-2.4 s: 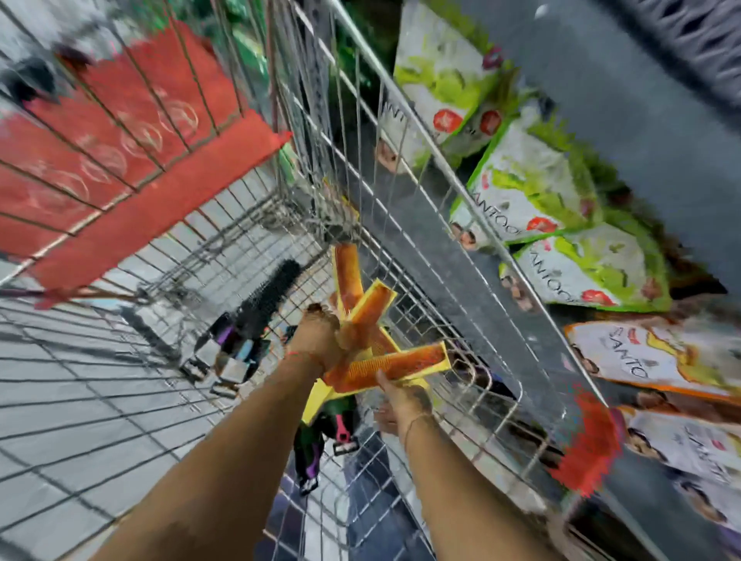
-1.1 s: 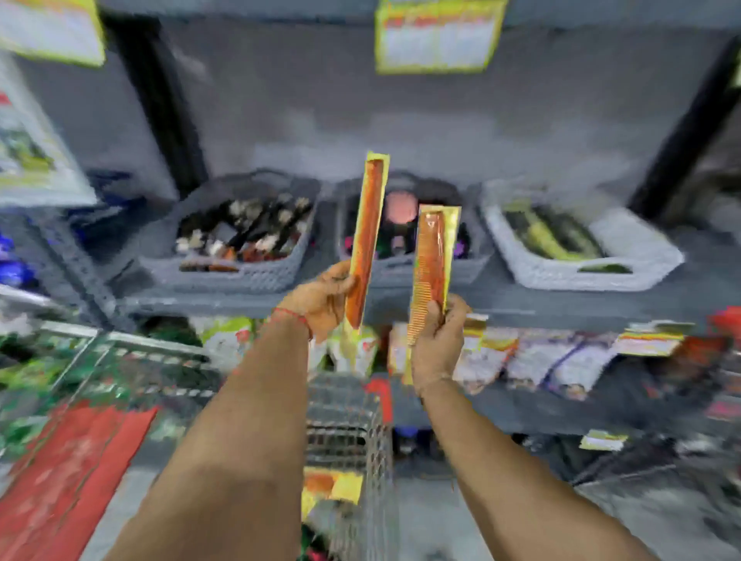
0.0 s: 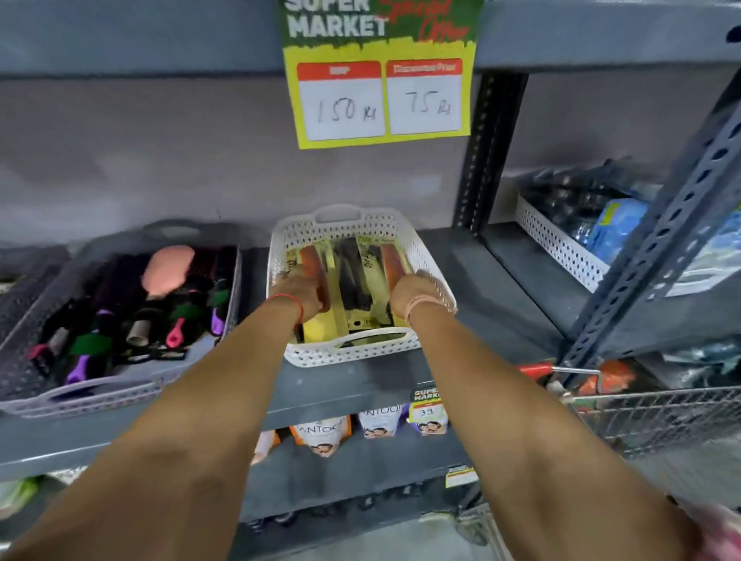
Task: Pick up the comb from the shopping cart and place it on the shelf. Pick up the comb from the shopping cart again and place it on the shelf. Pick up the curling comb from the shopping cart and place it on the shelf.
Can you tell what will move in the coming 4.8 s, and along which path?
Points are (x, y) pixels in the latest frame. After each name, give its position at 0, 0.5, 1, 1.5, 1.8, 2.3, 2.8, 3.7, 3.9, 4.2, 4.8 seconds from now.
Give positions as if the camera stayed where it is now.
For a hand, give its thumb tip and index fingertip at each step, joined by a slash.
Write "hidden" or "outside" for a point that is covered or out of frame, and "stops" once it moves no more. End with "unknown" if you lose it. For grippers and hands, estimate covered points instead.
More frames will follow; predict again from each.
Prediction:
orange comb in yellow sleeve: (317, 289) (302, 281) stops
orange comb in yellow sleeve: (396, 278) (370, 289) (370, 289) (370, 289) (370, 289) (370, 289) (370, 289) hidden hidden hidden hidden
orange comb in yellow sleeve: outside outside outside outside outside outside outside (326, 286) (328, 286) (303, 293) (303, 293)
orange comb in yellow sleeve: outside outside outside outside outside outside (4, 410) (397, 275) stops
left hand: (320, 299)/(309, 273) outside outside outside outside outside outside (320, 288)/(317, 284) (319, 290)/(316, 276) (221, 238)/(232, 257) outside
right hand: (398, 277)/(408, 277) outside outside outside outside outside outside (406, 275)/(408, 265) (409, 280)/(406, 264) (288, 228)/(311, 218) outside

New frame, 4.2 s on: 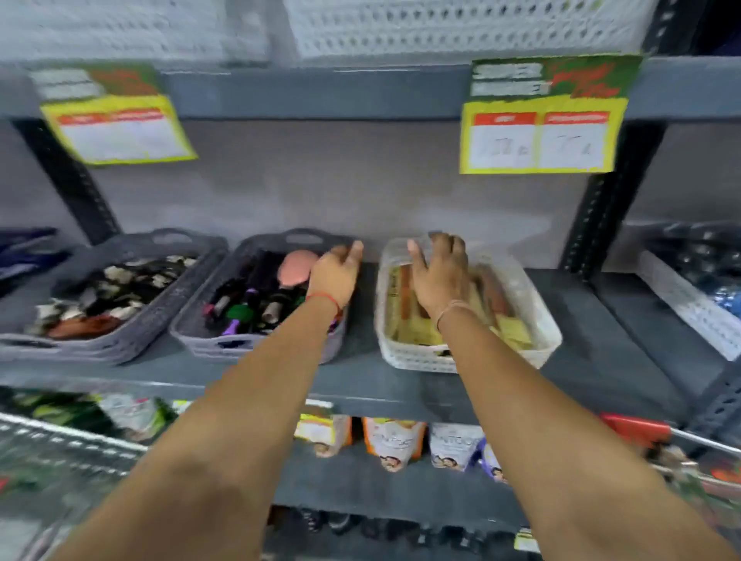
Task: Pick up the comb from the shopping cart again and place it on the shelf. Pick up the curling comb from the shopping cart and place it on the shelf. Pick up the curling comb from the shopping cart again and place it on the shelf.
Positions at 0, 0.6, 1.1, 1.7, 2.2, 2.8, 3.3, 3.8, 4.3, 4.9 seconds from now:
black round brush with pink handle: outside outside outside (150, 543) (217, 306) (326, 296) (332, 291) stops
black round brush with purple handle: outside outside outside outside outside (217, 284) (84, 310) stops
left hand: (359, 243)/(360, 261) outside outside outside (99, 382)/(93, 378) (258, 304)/(236, 299) (68, 302)/(99, 335) outside outside outside
right hand: (413, 241)/(430, 237) (54, 467)/(82, 475) outside outside/(133, 553) (156, 372)/(170, 359) (319, 303)/(326, 295) (113, 294)/(152, 300) (17, 507)/(42, 523) outside (133, 525)/(150, 542)

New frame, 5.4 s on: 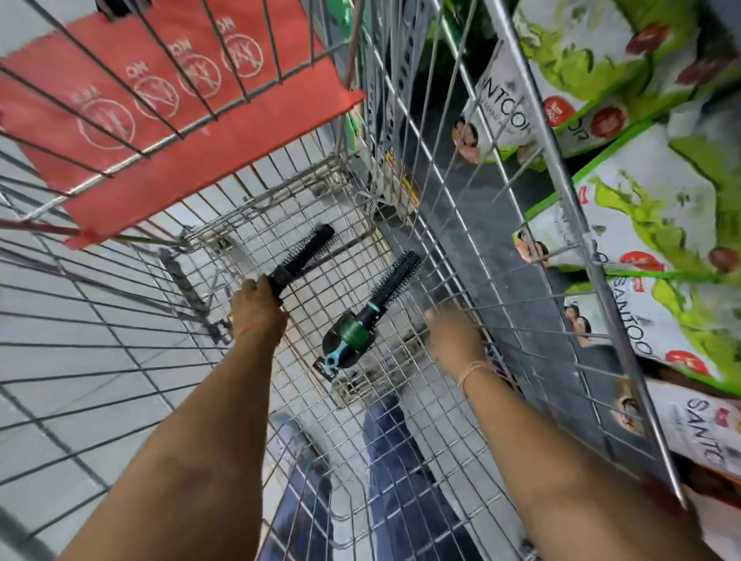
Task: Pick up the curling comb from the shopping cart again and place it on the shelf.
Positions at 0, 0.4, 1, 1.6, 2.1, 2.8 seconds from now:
black round brush with purple handle: (281, 278) (313, 273) (328, 289) hidden hidden hidden
left hand: (281, 313)/(263, 278) (298, 265)/(294, 285) (327, 330)/(328, 318) unknown
right hand: (427, 310)/(429, 332) (369, 309)/(387, 312) (369, 351)/(380, 330) outside unknown

